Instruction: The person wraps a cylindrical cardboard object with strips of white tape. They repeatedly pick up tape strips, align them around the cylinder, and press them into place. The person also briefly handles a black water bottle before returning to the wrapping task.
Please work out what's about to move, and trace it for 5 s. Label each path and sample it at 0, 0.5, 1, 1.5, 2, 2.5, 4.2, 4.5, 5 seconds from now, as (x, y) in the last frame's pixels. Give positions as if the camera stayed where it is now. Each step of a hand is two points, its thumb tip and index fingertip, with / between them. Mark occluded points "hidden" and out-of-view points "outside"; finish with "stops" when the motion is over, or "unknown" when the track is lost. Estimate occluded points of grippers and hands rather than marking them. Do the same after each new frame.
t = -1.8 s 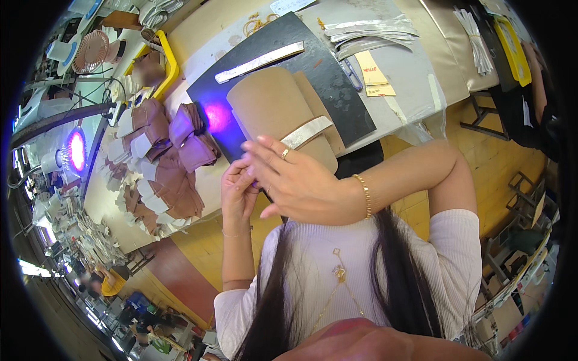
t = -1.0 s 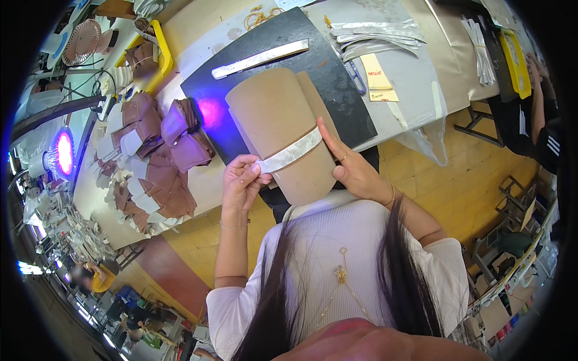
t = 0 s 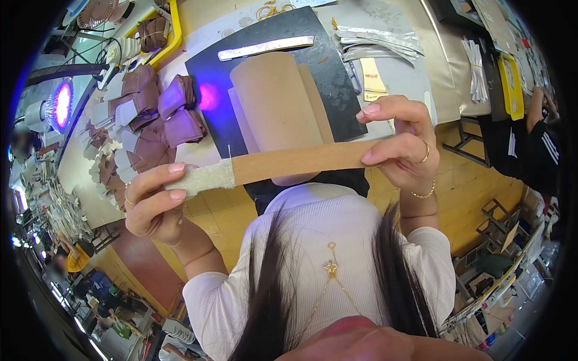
brown leather strap with silver-white tape backing: (284, 162) (263, 36) (269, 51) stops
brown leather strap with pale ends: hidden hidden hidden hidden (95, 126) (88, 147) (289, 133) (283, 131) (284, 132)
silver-white tape strip: hidden hidden hidden (372, 35) (386, 40) (404, 48) (283, 125) stops
left hand: (189, 189)/(179, 191) (207, 47)/(208, 42) (204, 88)/(203, 79) (105, 136)/(109, 133) (102, 108)/(101, 117) (67, 143)/(69, 141) (225, 130)/(247, 127) (242, 136)/(248, 125) (245, 139)/(248, 127)
right hand: (355, 158)/(368, 155) (321, 35)/(317, 29) (382, 42)/(379, 33) (390, 43)/(393, 41) (406, 49)/(411, 48) (403, 41)/(408, 41) (272, 124)/(284, 122) stops

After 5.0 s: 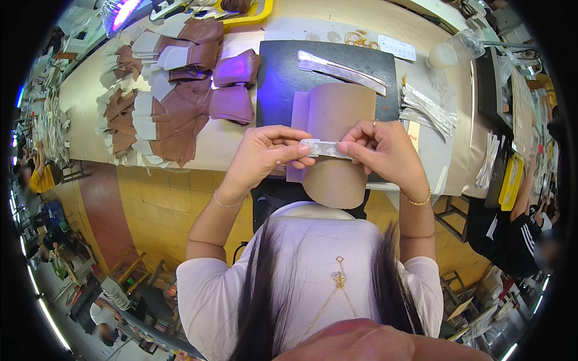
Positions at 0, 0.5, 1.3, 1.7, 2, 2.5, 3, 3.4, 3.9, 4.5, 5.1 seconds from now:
brown leather strap with pale ends: (343, 158) (344, 158) (344, 159) (339, 157) (327, 153) (322, 158) (317, 155) (313, 151) (322, 154) (330, 150) (324, 152)
silver-white tape strip: (346, 150) (350, 153) (347, 153) (342, 154) (332, 156) (327, 160) (323, 157) (312, 154) (320, 156) (330, 149) (322, 154)
left hand: (304, 147)/(307, 136) (302, 146)/(304, 131) (302, 149)/(301, 129) (299, 148)/(296, 128) (279, 147)/(277, 125) (283, 147)/(280, 127) (280, 144)/(275, 121) (257, 145)/(255, 123) (288, 143)/(285, 126) (277, 144)/(269, 118) (292, 145)/(283, 122)
right hand: (342, 145)/(347, 148) (354, 153)/(362, 152) (353, 148)/(366, 156) (356, 155)/(375, 155) (380, 162)/(390, 162) (368, 156)/(373, 160) (368, 155)/(370, 158) (366, 156)/(366, 158) (358, 152)/(369, 154) (299, 201)/(303, 145) (357, 183)/(355, 150)

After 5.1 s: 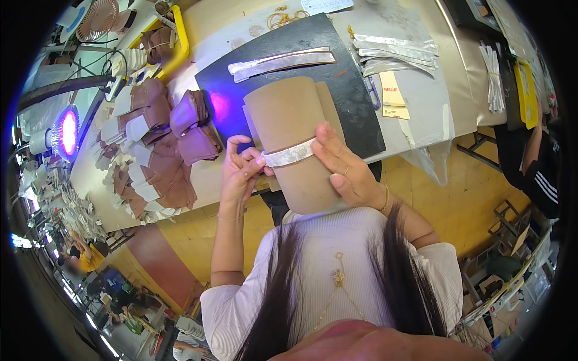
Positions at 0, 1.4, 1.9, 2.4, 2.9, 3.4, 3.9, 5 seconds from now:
brown leather strap with pale ends: (296, 151) (280, 59) stops
silver-white tape strip: (296, 153) (280, 57) stops
brown leather strap with pale ends: hidden hidden hidden (125, 177) (131, 191) (119, 198) (264, 191) (311, 162)
silver-white tape strip: hidden hidden (382, 41) (388, 45) (400, 44) (411, 51) (412, 47) (310, 155)
left hand: (262, 159)/(248, 139) (167, 161)/(168, 154) (122, 198)/(120, 198) (116, 196)/(111, 197) (108, 204)/(107, 202) (101, 217)/(101, 216) (182, 222)/(175, 208) (271, 170)/(274, 152)
right hand: (330, 176)/(313, 143) (390, 50)/(389, 43) (394, 46)/(395, 41) (401, 47)/(400, 42) (404, 44)/(399, 40) (405, 41)/(403, 36) (411, 41)/(406, 32) (308, 152)/(315, 149)

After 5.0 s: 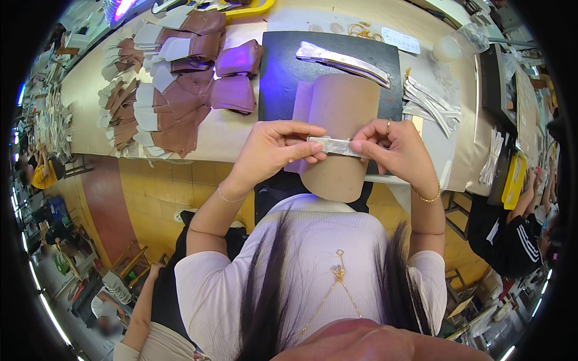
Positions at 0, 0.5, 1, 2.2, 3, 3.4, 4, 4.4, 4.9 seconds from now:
brown leather strap with pale ends: (353, 154) (351, 155) (346, 153) (330, 146) (327, 146) (332, 145) (334, 142) (333, 142) (361, 140)
silver-white tape strip: (355, 148) (354, 150) (351, 147) (333, 148) (330, 150) (331, 149) (333, 143) (332, 144) (357, 136)
left hand: (316, 146)/(321, 132) (315, 143)/(319, 132) (309, 140)/(313, 128) (291, 136)/(292, 114) (289, 134)/(290, 111) (291, 133)/(291, 112) (289, 129)/(280, 103) (291, 130)/(286, 106) (314, 113)/(317, 101)
right hand: (355, 145)/(358, 146) (356, 148)/(361, 146) (358, 145)/(364, 146) (368, 147)/(373, 151) (366, 143)/(362, 144) (370, 142)/(368, 142) (317, 181)/(323, 134) (364, 184)/(367, 134) (424, 123)/(427, 110)

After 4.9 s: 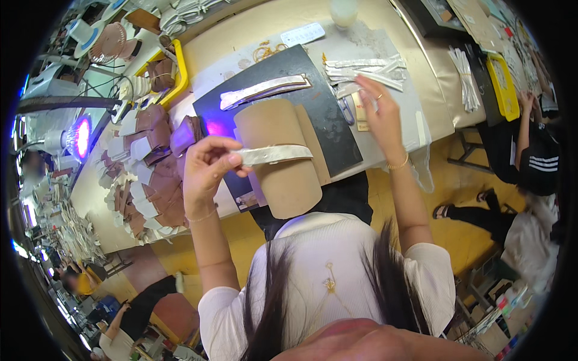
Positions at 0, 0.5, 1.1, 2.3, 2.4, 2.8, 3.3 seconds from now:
brown leather strap with pale ends: (285, 155) (256, 95) (246, 114) stops
silver-white tape strip: (285, 153) (260, 87) hidden hidden hidden hidden hidden
brown leather strap with pale ends: hidden hidden (124, 203) (215, 246) (284, 207) (302, 174) (306, 157)
silver-white tape strip: hidden hidden (356, 67) (385, 60) (392, 61) (341, 134) (358, 127)
left hand: (235, 156)/(236, 145) (230, 93)/(229, 89) (119, 212)/(121, 210) (155, 254)/(144, 241) (216, 208)/(212, 194) (262, 184)/(262, 173) (260, 174)/(263, 160)
right hand: (359, 96)/(356, 82) (363, 72)/(362, 65) (372, 70)/(364, 62) (390, 56)/(383, 55) (397, 61)/(390, 58) (348, 126)/(344, 125) (359, 125)/(358, 122)

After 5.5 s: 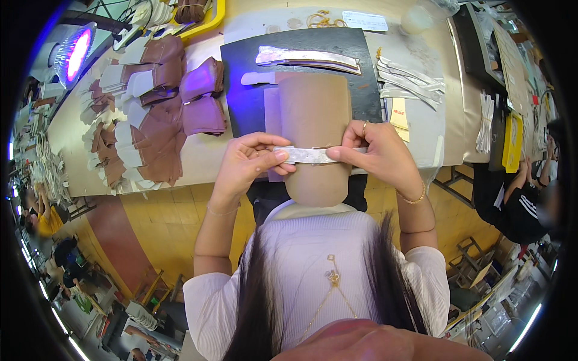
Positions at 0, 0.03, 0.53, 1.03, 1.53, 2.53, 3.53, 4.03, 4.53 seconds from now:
brown leather strap with pale ends: (325, 162) (325, 162) (312, 149) (307, 153) (311, 146) (307, 149) (302, 61) (307, 57) (307, 57)
silver-white tape strip: (323, 156) (323, 156) (316, 153) (307, 155) (310, 148) (306, 152) (302, 59) (306, 56) (306, 56)
silver-white tape strip: hidden hidden hidden hidden hidden hidden hidden (408, 78) (434, 97)
left hand: (283, 152)/(286, 141) (281, 153)/(284, 141) (258, 146)/(262, 135) (265, 144)/(268, 134) (264, 145)/(266, 136) (266, 146)/(268, 138) (248, 56)/(244, 51) (104, 160)/(107, 157) (96, 152)/(93, 158)
right hand: (336, 155)/(350, 153) (337, 155)/(352, 153) (357, 148)/(364, 151) (344, 144)/(349, 146) (367, 106)/(375, 109) (351, 172)/(345, 131) (403, 84)/(405, 79) (413, 85)/(415, 84) (439, 82)/(439, 84)

